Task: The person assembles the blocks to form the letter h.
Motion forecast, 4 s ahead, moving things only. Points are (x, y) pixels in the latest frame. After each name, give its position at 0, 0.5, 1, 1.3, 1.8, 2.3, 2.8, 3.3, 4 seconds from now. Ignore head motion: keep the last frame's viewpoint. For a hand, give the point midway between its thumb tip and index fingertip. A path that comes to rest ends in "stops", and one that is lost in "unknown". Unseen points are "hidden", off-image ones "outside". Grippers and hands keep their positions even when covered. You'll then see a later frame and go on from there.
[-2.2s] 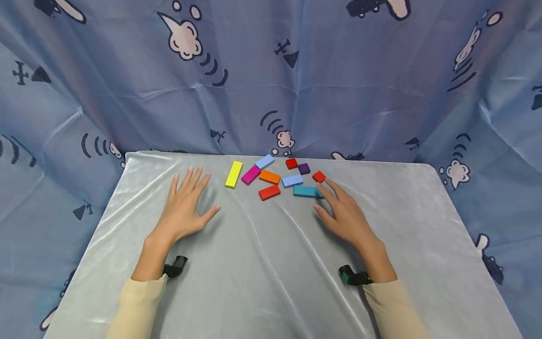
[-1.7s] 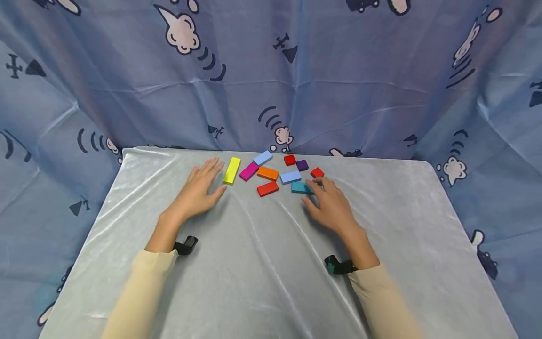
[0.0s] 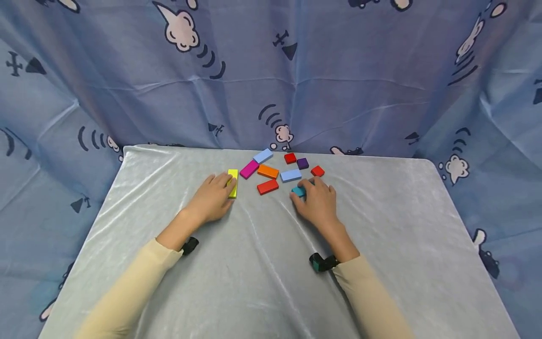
yellow rectangular block: (233, 184) (231, 193) (231, 194) (229, 199) (230, 204) (231, 210) (234, 216) (234, 233) (240, 259)
teal rectangular block: (302, 190) (304, 190) (304, 190) (304, 190) (304, 191) (304, 191) (304, 190) (301, 191) (272, 209)
left hand: (244, 189) (242, 199) (243, 194) (241, 198) (241, 208) (242, 213) (246, 218) (245, 234) (254, 260)
right hand: (304, 189) (310, 190) (310, 191) (310, 190) (310, 193) (311, 193) (311, 194) (308, 191) (280, 209)

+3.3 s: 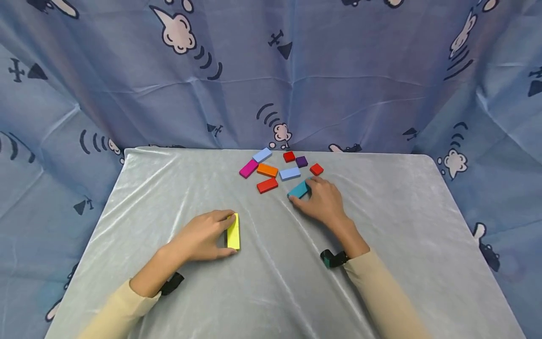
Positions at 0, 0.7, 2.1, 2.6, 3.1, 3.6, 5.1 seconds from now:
yellow rectangular block: (234, 232) (241, 257) (241, 266) stops
teal rectangular block: (300, 189) (271, 207) (248, 224) (246, 227) stops
left hand: (245, 233) (254, 258) (253, 271) (252, 272) (253, 272) (253, 272) (255, 243)
right hand: (307, 189) (279, 207) (254, 225) (253, 228) (252, 229) (251, 228) (266, 207)

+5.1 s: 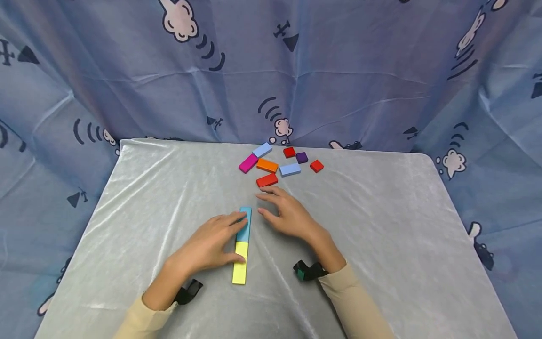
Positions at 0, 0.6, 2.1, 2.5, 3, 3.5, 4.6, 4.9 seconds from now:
red rectangular block: (267, 181) (267, 181) (260, 182) (258, 182) (248, 194) (247, 196) stops
right hand: (267, 203) (273, 198) (266, 180) (263, 181) (254, 194) stops

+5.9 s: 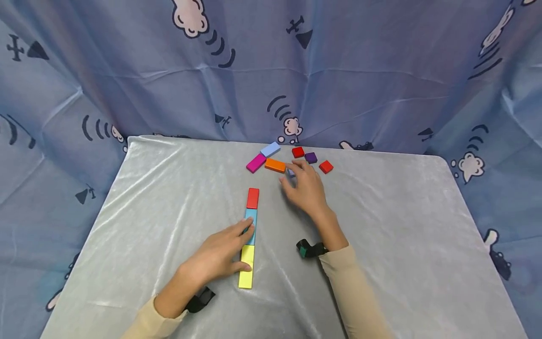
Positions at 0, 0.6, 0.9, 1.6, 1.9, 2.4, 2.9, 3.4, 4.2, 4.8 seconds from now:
light blue rectangular block: (294, 171) (292, 174) (292, 174) (279, 176) (265, 179) (257, 178) (254, 178) stops
right hand: (292, 172) (296, 172) (299, 172) (285, 175) (272, 177) (266, 176) (261, 176) stops

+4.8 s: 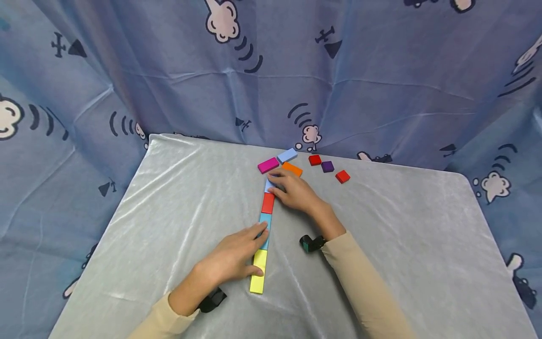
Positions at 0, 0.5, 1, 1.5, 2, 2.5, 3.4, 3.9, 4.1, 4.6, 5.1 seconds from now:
magenta rectangular block: (268, 165) (268, 165) (267, 166) (267, 166) (265, 165) (273, 168) (295, 226) (298, 252) (300, 260) (307, 275) (311, 278)
right hand: (277, 182) (278, 179) (275, 167) (273, 165) (269, 165) (277, 167) (297, 226) (300, 252) (302, 259) (310, 274) (314, 279)

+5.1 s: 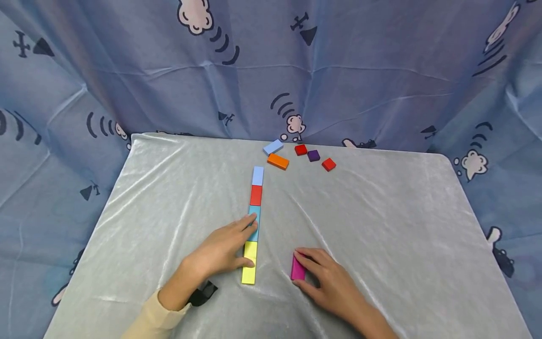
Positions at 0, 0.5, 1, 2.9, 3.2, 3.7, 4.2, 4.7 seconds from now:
right hand: (303, 267) (307, 267) (308, 268) (310, 269) (311, 264) (317, 250) (316, 234) (309, 216)

